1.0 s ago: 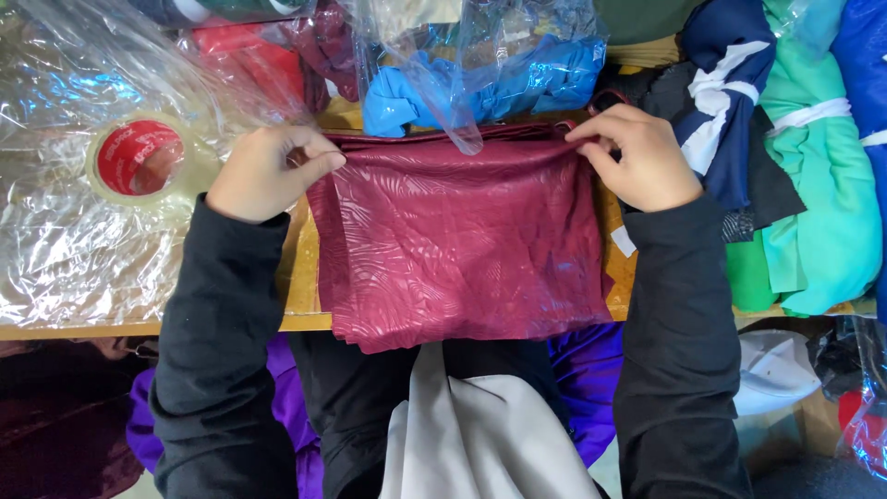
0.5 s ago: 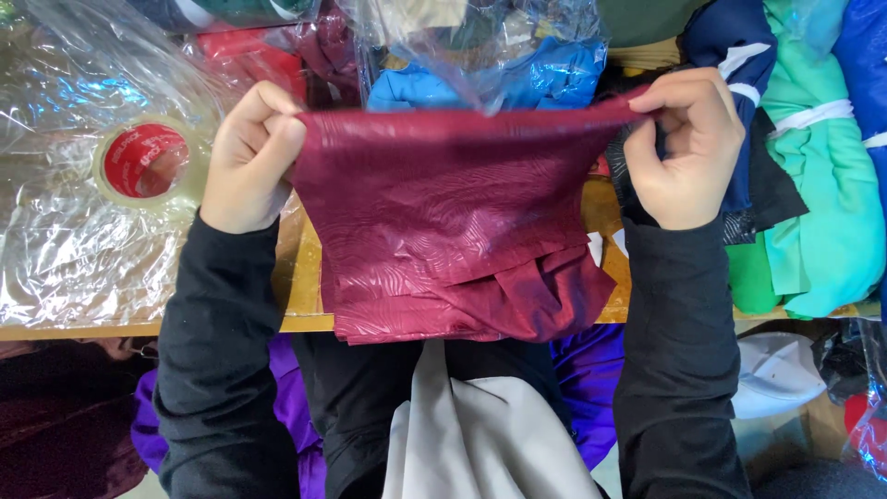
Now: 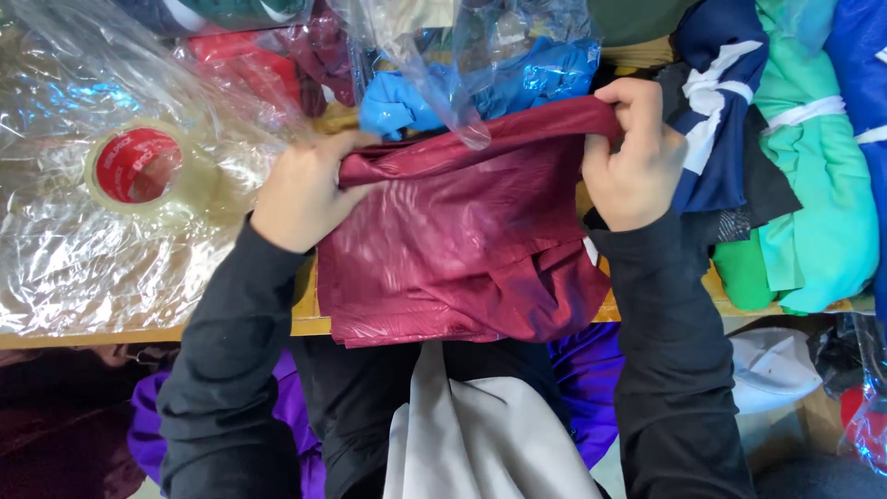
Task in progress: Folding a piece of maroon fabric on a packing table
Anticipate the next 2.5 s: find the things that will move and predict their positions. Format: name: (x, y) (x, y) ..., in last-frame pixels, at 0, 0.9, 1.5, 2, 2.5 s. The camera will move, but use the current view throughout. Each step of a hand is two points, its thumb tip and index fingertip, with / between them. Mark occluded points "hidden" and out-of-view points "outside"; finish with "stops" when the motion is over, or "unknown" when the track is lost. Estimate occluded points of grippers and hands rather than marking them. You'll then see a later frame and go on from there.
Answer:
maroon patterned fabric piece: (464, 219) (467, 245) (465, 215) (468, 204) (477, 199)
left hand: (384, 182)/(370, 128) (349, 249)/(344, 248) (325, 141)/(333, 155) (350, 166)/(355, 140) (369, 227)/(367, 172)
right hand: (606, 116)/(608, 99) (563, 218)/(584, 225) (603, 123)/(609, 142) (587, 178)/(594, 128) (586, 183)/(573, 155)

